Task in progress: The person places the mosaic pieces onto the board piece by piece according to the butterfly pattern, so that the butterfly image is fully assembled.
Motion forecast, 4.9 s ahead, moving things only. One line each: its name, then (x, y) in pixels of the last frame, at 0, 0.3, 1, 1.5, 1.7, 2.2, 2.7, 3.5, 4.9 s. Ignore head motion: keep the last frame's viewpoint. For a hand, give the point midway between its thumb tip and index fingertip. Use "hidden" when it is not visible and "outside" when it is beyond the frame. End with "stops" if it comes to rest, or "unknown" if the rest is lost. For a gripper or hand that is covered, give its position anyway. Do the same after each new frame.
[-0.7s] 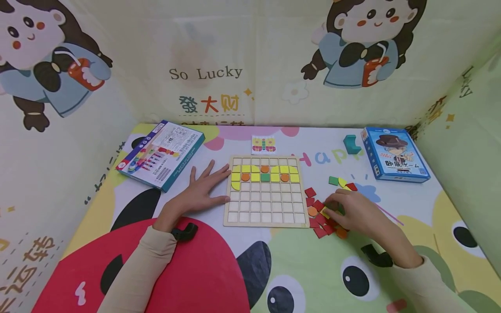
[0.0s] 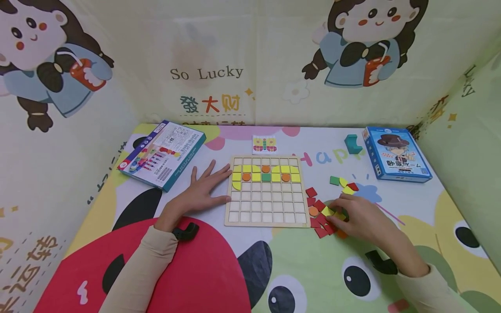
yellow square tile: (327, 211) (327, 210) (329, 202) (312, 196) (292, 195) (258, 187) (247, 185) stops
right hand: (329, 217) (329, 216) (331, 210) (315, 203) (295, 201) (262, 193) (248, 190) (246, 189) (354, 204)

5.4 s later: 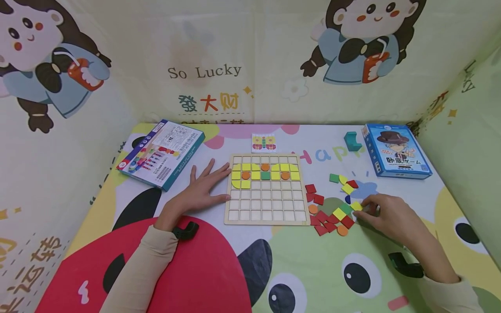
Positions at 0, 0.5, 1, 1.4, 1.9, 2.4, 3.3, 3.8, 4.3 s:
yellow square tile: (357, 206) (358, 206) (359, 202) (327, 192) (271, 185) (257, 182) stops
right hand: (360, 216) (363, 215) (364, 210) (331, 199) (275, 190) (259, 188) (260, 187) (315, 182) (337, 183)

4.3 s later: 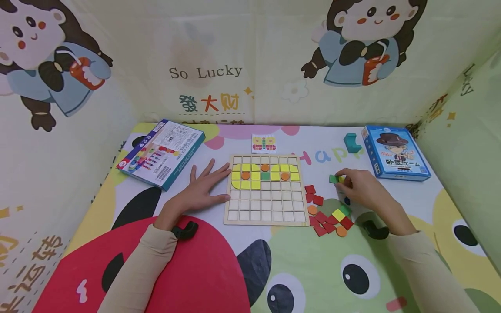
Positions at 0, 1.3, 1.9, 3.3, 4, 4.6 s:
green square tile: (333, 179) (284, 180) (267, 184) stops
yellow square tile: hidden hidden hidden (346, 188) (345, 188) (336, 190)
right hand: (337, 184) (286, 185) (269, 189) (347, 195) (348, 196) (339, 199)

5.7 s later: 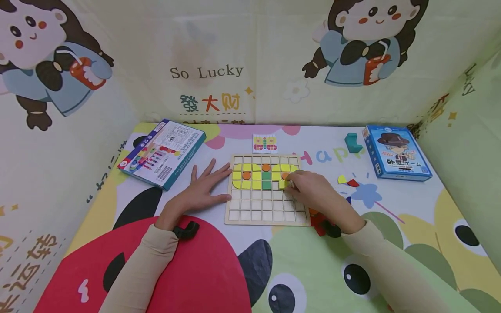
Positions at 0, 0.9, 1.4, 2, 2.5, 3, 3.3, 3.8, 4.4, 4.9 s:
yellow square tile: (340, 215) (340, 215) (340, 215) (339, 214) (338, 214) (335, 206) (335, 206) (335, 206) (312, 191) (289, 185)
right hand: (286, 190) (279, 189) (316, 197) (341, 219) (341, 218) (340, 213) (340, 211) (340, 213) (317, 197) (292, 191)

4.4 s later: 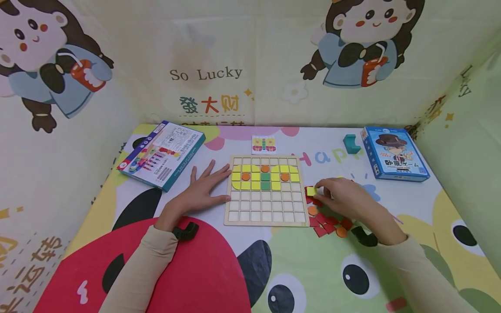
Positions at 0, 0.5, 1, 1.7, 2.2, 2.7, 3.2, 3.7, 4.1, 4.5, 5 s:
yellow square tile: (311, 191) (287, 186) stops
yellow quarter-circle tile: (340, 180) (340, 180) (340, 180) (339, 181) (338, 181) (334, 188) (335, 187) (333, 187) (304, 187) (296, 186) (295, 185)
right hand: (316, 198) (291, 191) (288, 191) (330, 184) (336, 185) (331, 194) (334, 193) (332, 192) (305, 191) (295, 191) (296, 189)

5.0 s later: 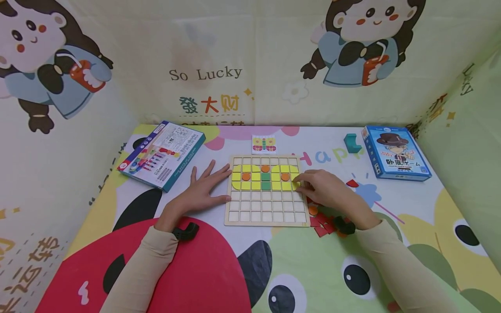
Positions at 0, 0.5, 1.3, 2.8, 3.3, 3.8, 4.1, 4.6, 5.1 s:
red quarter-circle tile: (310, 199) (310, 199) (312, 198) (310, 197) (311, 197) (312, 195) (296, 191) (251, 193) (237, 195)
right hand: (296, 189) (317, 191) (311, 202) (311, 202) (313, 201) (315, 200) (298, 197) (253, 197) (238, 200)

